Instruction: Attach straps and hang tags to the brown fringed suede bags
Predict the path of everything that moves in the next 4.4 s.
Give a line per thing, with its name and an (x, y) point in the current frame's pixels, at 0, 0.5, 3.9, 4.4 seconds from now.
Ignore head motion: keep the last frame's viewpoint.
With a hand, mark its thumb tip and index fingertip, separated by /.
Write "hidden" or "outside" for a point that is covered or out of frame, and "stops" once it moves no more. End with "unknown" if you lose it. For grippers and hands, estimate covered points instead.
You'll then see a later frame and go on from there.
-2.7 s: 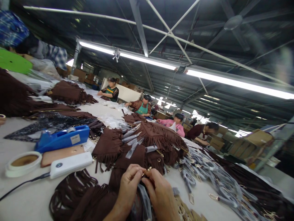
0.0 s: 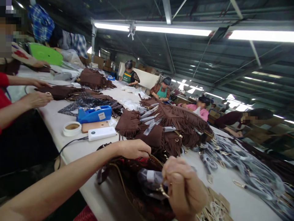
brown fringed suede bag: (133, 184) (132, 174) (144, 174) (143, 171)
plastic-wrapped strap with gold clasps: (151, 180) (153, 171) (189, 214) (180, 209)
left hand: (147, 158)/(147, 161) (139, 191)/(151, 192) (164, 185)/(167, 188) (171, 183)/(169, 188)
right hand: (174, 171)/(166, 178) (165, 155)/(161, 164) (173, 187)/(168, 188) (182, 188)/(177, 195)

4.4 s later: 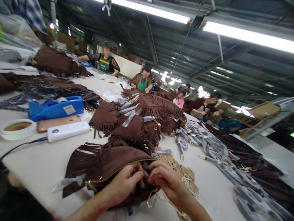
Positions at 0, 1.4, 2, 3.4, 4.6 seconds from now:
left hand: (144, 174)/(144, 179) (147, 182)/(147, 189) (147, 179)/(147, 188) (151, 193)/(151, 199) (149, 184)/(147, 192)
right hand: (155, 176)/(150, 184) (153, 183)/(160, 161) (153, 182)/(159, 162) (159, 182)/(155, 178) (155, 188)/(151, 191)

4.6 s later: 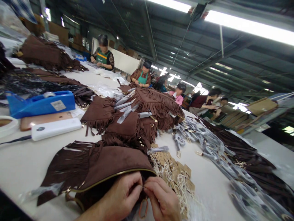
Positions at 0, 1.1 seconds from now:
plastic-wrapped strap with gold clasps: (143, 206) (131, 187)
left hand: (142, 185)/(140, 194) outside
right hand: (149, 189)/(145, 193) (140, 201)/(138, 203)

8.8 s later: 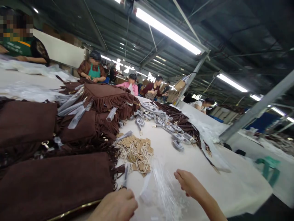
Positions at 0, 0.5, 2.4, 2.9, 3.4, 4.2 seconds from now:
plastic-wrapped strap with gold clasps: (140, 123) (140, 123) (140, 123) (140, 118) (111, 130) (62, 183)
clear plastic wrappers: (160, 192) (160, 171) (153, 154) stops
right hand: (176, 173)/(176, 180) (159, 191)/(163, 175) (150, 128)/(151, 130) (138, 121)/(139, 122) (139, 122)/(143, 123) (73, 162)/(86, 168)

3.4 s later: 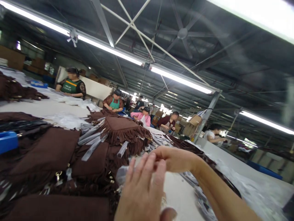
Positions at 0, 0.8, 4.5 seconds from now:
plastic-wrapped strap with gold clasps: (124, 174) outside outside
left hand: (157, 206)/(157, 164) outside outside/(113, 196)
right hand: (152, 170)/(157, 171) (88, 213)/outside outside

